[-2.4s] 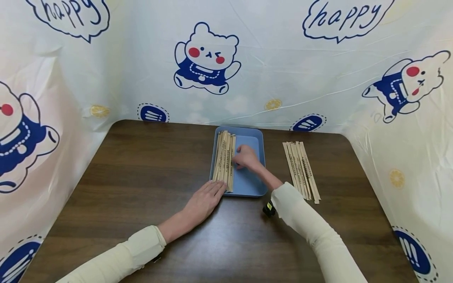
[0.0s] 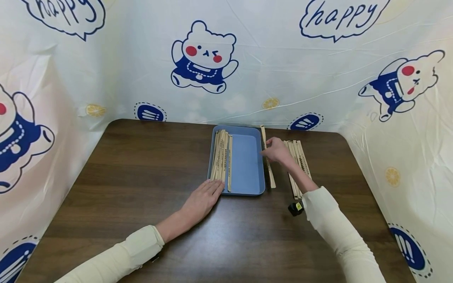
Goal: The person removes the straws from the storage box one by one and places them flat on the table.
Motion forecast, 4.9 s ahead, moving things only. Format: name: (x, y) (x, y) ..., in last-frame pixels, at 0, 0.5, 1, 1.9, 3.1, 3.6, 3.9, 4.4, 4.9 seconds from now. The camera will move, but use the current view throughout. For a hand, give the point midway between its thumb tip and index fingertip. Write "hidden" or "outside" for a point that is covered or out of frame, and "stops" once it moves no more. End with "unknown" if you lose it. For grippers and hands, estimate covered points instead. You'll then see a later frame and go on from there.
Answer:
paper-wrapped straw: (268, 157) (283, 166) (288, 170) stops
right hand: (258, 149) (274, 160) (280, 165) (280, 166) (251, 149) (237, 151) (231, 153) (229, 159) (227, 161)

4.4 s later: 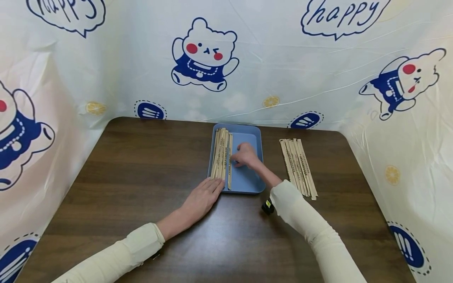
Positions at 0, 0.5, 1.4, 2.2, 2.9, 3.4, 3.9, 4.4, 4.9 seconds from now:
paper-wrapped straw: (231, 161) (231, 162) (236, 161) (249, 159) (278, 163) (284, 167) stops
right hand: (229, 157) (227, 159) (229, 160) (241, 151) (269, 156) (279, 163) stops

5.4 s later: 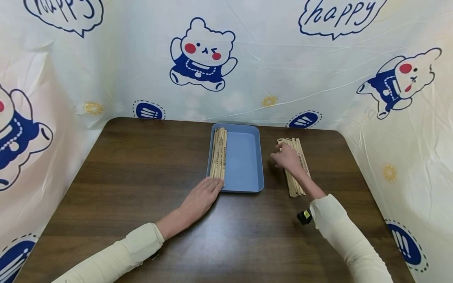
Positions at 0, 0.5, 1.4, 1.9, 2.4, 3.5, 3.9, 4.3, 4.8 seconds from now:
paper-wrapped straw: hidden (225, 157) (225, 157) (225, 157) (226, 159) (239, 153) (255, 146) (274, 154) (280, 160)
right hand: (268, 151) (245, 148) (223, 152) (221, 156) (223, 158) (233, 152) (249, 144) (269, 154) (277, 161)

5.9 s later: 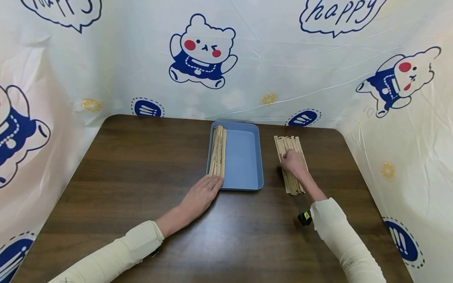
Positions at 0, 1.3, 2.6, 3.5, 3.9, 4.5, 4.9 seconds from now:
left hand: (211, 185) (211, 185) (216, 185) (219, 156) (220, 151) (213, 152) (214, 149)
right hand: (281, 163) (246, 182) (245, 188) stops

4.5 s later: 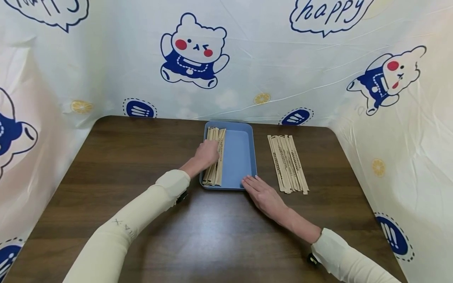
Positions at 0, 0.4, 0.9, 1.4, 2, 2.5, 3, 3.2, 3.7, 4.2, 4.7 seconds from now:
paper-wrapped straw: hidden hidden (216, 156) (215, 155) (211, 149) (194, 149) (181, 155) stops
left hand: (207, 152) (208, 150) (209, 148) (209, 147) (202, 142) (188, 141) (176, 149) (174, 150) (174, 150) (200, 137) (213, 140)

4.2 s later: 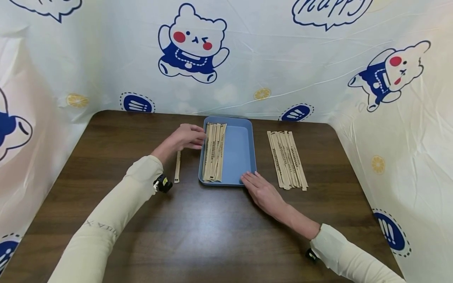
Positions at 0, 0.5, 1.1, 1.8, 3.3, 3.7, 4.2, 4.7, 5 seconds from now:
paper-wrapped straw: hidden hidden (219, 152) (219, 152) (189, 146) (177, 147) (170, 152) stops
left hand: (198, 134) (212, 136) (216, 140) (210, 142) (183, 134) (171, 139) (165, 144) (165, 141) (182, 135)

